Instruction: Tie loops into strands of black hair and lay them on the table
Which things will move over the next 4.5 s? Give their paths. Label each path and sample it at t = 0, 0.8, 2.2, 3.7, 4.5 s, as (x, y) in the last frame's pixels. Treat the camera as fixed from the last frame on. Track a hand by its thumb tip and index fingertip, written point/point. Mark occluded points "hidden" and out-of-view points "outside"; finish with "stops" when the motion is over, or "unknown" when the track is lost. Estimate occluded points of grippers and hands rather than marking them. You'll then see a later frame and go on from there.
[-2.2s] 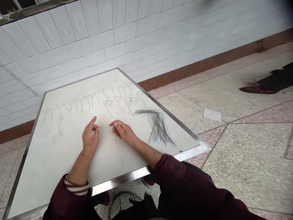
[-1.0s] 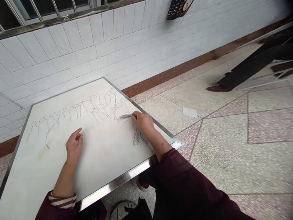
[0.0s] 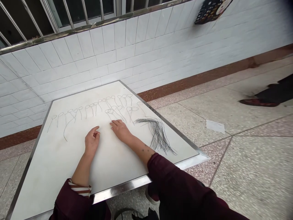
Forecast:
black hair strand: hidden (100, 133) (100, 136) (108, 143) (116, 144)
left hand: (99, 133)/(99, 127) (89, 131)/(85, 124) (91, 128)/(89, 125) (105, 132)/(104, 126) (106, 132)/(105, 126)
right hand: (112, 127)/(109, 125) (110, 133)/(109, 135) (104, 141)/(106, 143) (109, 128)/(110, 130) (110, 128)/(107, 129)

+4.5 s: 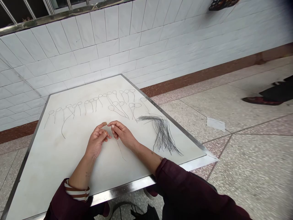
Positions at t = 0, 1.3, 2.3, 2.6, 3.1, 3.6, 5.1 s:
black hair strand: (117, 142) (125, 142) (127, 142) (127, 142) (121, 144) (119, 147) (109, 136)
left hand: (107, 130)/(106, 123) (99, 136)/(102, 126) (101, 137)/(112, 128) (95, 135)/(102, 125) (104, 134)/(107, 124) (105, 134)/(108, 123) (103, 131)/(97, 120)
right hand: (112, 125)/(108, 126) (116, 131)/(113, 133) (117, 132)/(113, 135) (119, 130)/(115, 132) (113, 132)/(109, 134) (112, 133)/(110, 133) (109, 135)/(107, 134)

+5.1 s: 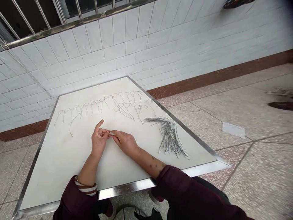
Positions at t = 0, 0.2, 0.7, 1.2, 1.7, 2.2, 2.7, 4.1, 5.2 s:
black hair strand: (114, 136) (114, 135) (114, 135) (113, 136) (112, 136) (109, 136) (108, 137) (126, 145) (129, 145)
left hand: (109, 131)/(103, 120) (109, 131)/(104, 122) (109, 130)/(106, 122) (108, 130)/(106, 123) (107, 129)/(105, 122) (101, 128)/(98, 121) (95, 127)/(93, 121) (109, 134)/(108, 125) (108, 131)/(109, 125)
right hand: (114, 135)/(112, 134) (117, 137)/(111, 135) (116, 136)/(114, 136) (115, 137)/(114, 138) (114, 138)/(112, 136) (115, 140)/(114, 141) (121, 148)/(120, 151) (118, 133)/(118, 134) (125, 130)/(124, 130)

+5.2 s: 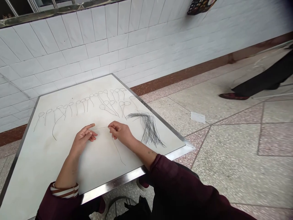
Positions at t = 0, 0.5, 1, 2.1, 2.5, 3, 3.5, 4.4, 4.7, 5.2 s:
black hair strand: (114, 142) (145, 129) hidden hidden hidden hidden hidden hidden hidden hidden
curved black hair strand: (54, 125) (54, 125) (54, 125) (56, 126) (56, 125) (83, 129) (107, 127) (111, 148) (115, 146) (120, 144)
left hand: (93, 131)/(94, 125) (85, 129)/(84, 124) (85, 129)/(85, 125) (51, 138)/(44, 131) (50, 139)/(45, 131) (70, 139)/(65, 129) (102, 142)/(96, 127) (92, 127)/(93, 123) (90, 128)/(89, 122) (89, 128)/(91, 124)
right hand: (110, 128)/(110, 128) (144, 114)/(142, 116) (148, 110)/(145, 111) (104, 136)/(104, 139) (104, 136)/(104, 139) (104, 136)/(102, 138) (101, 130)/(98, 131) (101, 134)/(100, 136) (102, 132)/(100, 134) (107, 132)/(103, 133)

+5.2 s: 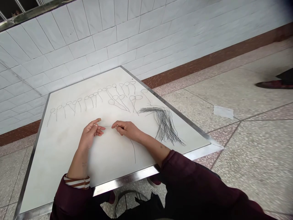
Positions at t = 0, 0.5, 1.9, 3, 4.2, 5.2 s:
curved black hair strand: (131, 141) (132, 142) (130, 141) (127, 139) (117, 143) (108, 134)
left hand: (98, 124)/(101, 120) (104, 129)/(104, 122) (103, 132)/(106, 124) (95, 128)/(97, 121) (106, 128)/(105, 120) (98, 126)/(97, 121)
right hand: (118, 129)/(113, 129) (118, 131)/(113, 131) (118, 129)/(112, 131) (120, 126)/(115, 127) (110, 134)/(111, 134) (113, 139)/(112, 138)

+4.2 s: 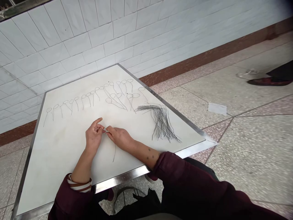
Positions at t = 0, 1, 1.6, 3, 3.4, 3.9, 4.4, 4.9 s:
curved black hair strand: (114, 142) (106, 133) (105, 134) (119, 146) (119, 146) (120, 141) (121, 142) (126, 143)
left hand: (103, 127)/(102, 119) (96, 126)/(94, 120) (93, 125)/(91, 120) (104, 129)/(103, 121) (105, 129)/(103, 121) (100, 124)/(99, 120) (105, 130)/(105, 123) (107, 132)/(110, 124)
right hand: (107, 133)/(108, 133) (111, 137)/(110, 137) (115, 140)/(115, 143) (109, 135)/(109, 137) (110, 134)/(109, 136) (111, 129)/(110, 129) (111, 129)/(110, 129) (114, 129)/(109, 130)

